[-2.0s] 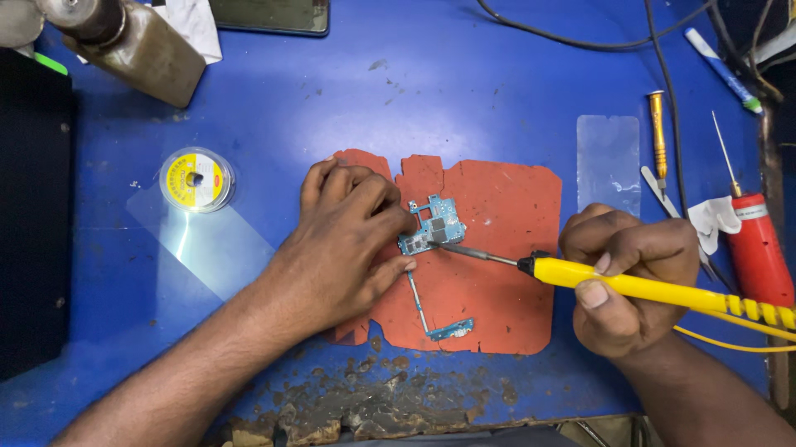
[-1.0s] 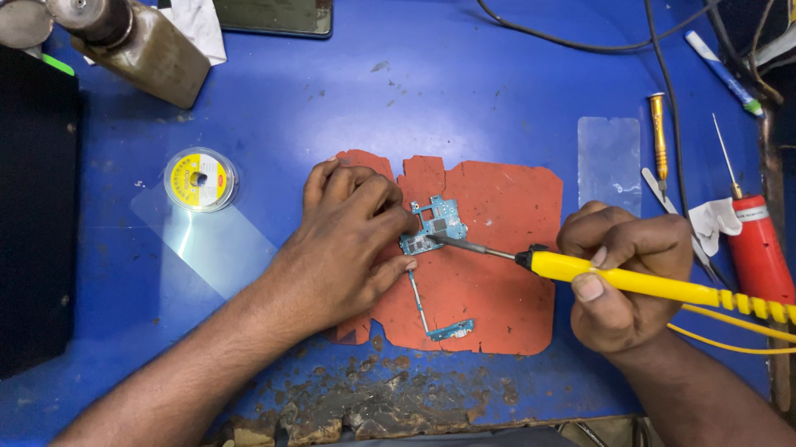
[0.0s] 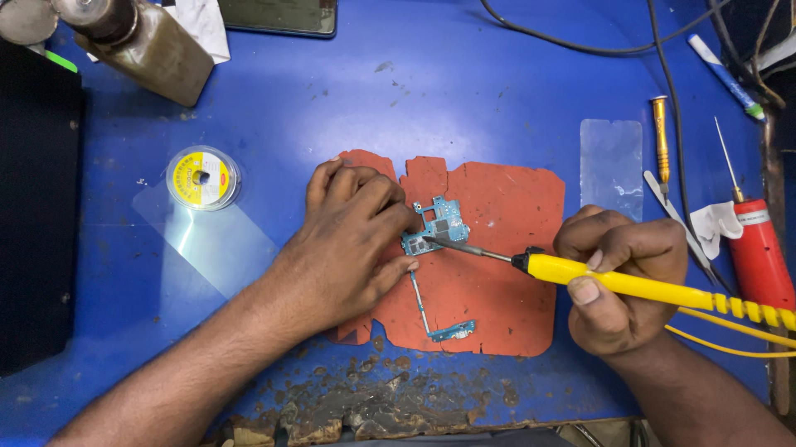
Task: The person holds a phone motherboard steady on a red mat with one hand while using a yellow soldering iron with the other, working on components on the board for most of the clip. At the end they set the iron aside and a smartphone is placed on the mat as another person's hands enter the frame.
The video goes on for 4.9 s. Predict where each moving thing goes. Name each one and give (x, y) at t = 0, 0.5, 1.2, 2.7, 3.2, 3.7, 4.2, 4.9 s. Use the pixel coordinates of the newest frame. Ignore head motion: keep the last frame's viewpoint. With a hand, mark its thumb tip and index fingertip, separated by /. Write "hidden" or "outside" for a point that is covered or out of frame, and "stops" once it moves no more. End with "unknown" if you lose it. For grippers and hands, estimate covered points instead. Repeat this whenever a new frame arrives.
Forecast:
left hand: (411, 272)/(410, 231) (411, 273)/(410, 229) (409, 270)/(420, 221) stops

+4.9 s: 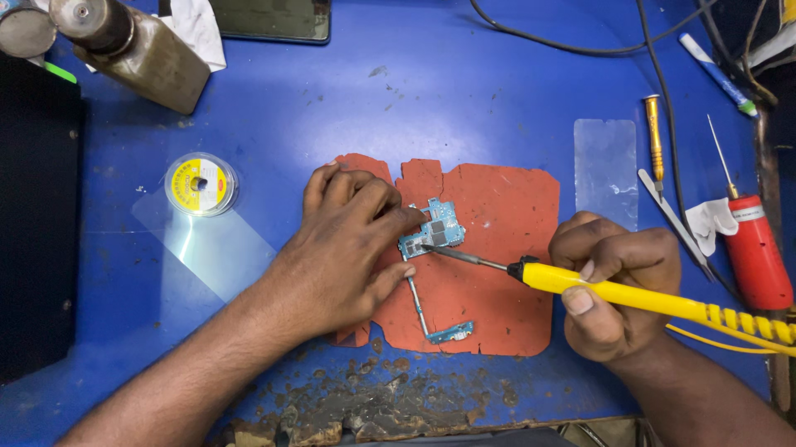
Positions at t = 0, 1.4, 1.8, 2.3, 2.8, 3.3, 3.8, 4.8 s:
right hand: (570, 286)/(600, 261) (564, 291)/(593, 269) (565, 293)/(594, 268) (563, 294)/(591, 269) (563, 293)/(591, 267) (562, 293)/(587, 267) stops

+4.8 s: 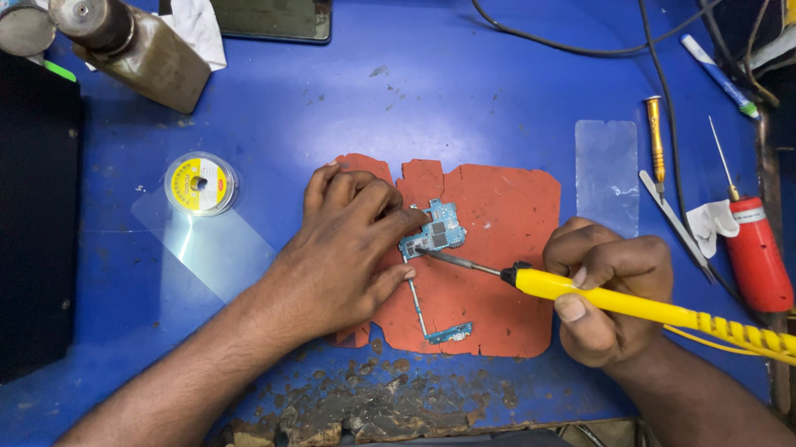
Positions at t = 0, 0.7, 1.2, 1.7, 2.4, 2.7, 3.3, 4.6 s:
yellow soldering iron: (560, 288) (557, 287) (558, 283) (558, 281) (560, 282) (563, 282) (601, 279) (609, 273)
right hand: (562, 297)/(589, 276) (558, 293)/(587, 271) (561, 288)/(593, 263) (560, 288)/(587, 265) (560, 287)/(589, 265) (563, 288)/(592, 263) (608, 279)/(641, 255) (613, 275)/(642, 263)

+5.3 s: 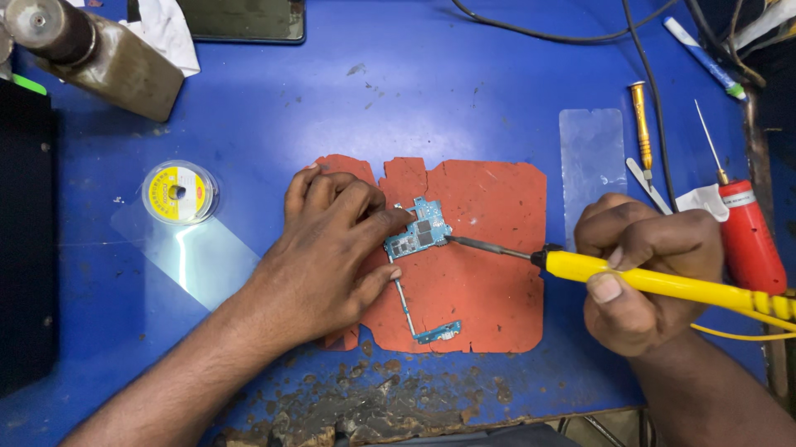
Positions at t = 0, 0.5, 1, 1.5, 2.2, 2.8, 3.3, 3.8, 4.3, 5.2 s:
right hand: (600, 267)/(634, 244) (593, 269)/(632, 244) (596, 266)/(636, 244) (595, 265)/(634, 242) (591, 267)/(630, 241) (589, 268)/(623, 245) (589, 258)/(628, 235) (588, 257)/(628, 233) (586, 256)/(625, 233) (580, 263)/(616, 238)

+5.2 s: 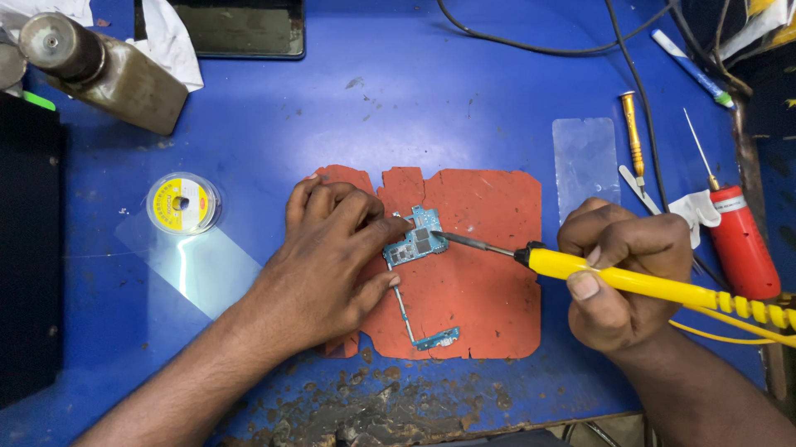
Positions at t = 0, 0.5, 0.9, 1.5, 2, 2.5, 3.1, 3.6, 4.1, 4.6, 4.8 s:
yellow soldering iron: (575, 268) (574, 266) (575, 261) (582, 264) (580, 267) (582, 269) (573, 272) (772, 66) (708, 84) (657, 99) (657, 99)
blue phone motherboard: (415, 240) (416, 240) (416, 240) (417, 239) (416, 239) (416, 239) (413, 240) (420, 237) (399, 195) (384, 205) (384, 205)
wire spool with yellow label: (183, 204) (183, 204) (183, 204) (183, 204) (183, 204) (183, 204) (183, 204) (183, 204) (183, 204) (194, 209) (198, 211)
left hand: (389, 284)/(402, 230) (389, 284)/(402, 230) (388, 284)/(401, 230) (389, 284)/(402, 230) (389, 285)/(402, 230) (389, 283)/(402, 229) (389, 284)/(400, 230) (408, 285)/(399, 237) (347, 209)/(354, 185) (243, 230)/(202, 169) (228, 232)/(194, 174)
right hand: (575, 270)/(609, 245) (578, 264)/(614, 241) (579, 261)/(614, 238) (583, 262)/(622, 238) (582, 264)/(620, 241) (581, 267)/(619, 244) (580, 271)/(616, 244) outside/(761, 70) (668, 103)/(629, 90) (744, 338)/(720, 310) outside/(668, 444)

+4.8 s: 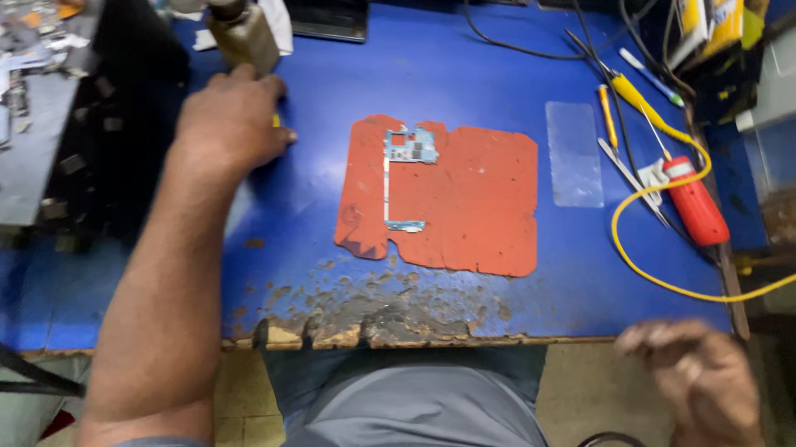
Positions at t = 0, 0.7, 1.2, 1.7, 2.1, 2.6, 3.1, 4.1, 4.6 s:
blue phone motherboard: (410, 149) (410, 149) (410, 149) (416, 144) (378, 104) (370, 99) (369, 100) (359, 85) (359, 85)
wire spool with yellow label: (274, 120) (291, 112) (324, 93) (394, 117) hidden hidden hidden (318, 141) (343, 206)
black smartphone: hidden hidden hidden hidden hidden hidden hidden (682, 397) (467, 179)
left hand: (292, 142)/(276, 93) (315, 132)/(308, 89) (341, 104)/(336, 70) (426, 151)/(419, 109) (388, 111)/(380, 88) (370, 105)/(369, 86) (368, 107)/(366, 89) (358, 126)/(347, 122) (376, 215)/(375, 187)
right hand: (671, 360)/(642, 338) (540, 235)/(547, 228) (621, 204)/(634, 204) (612, 203)/(626, 202) (625, 206)/(641, 204) (616, 211)/(633, 209) (576, 188)/(593, 183) (703, 410)/(671, 366) (480, 206)/(485, 157)

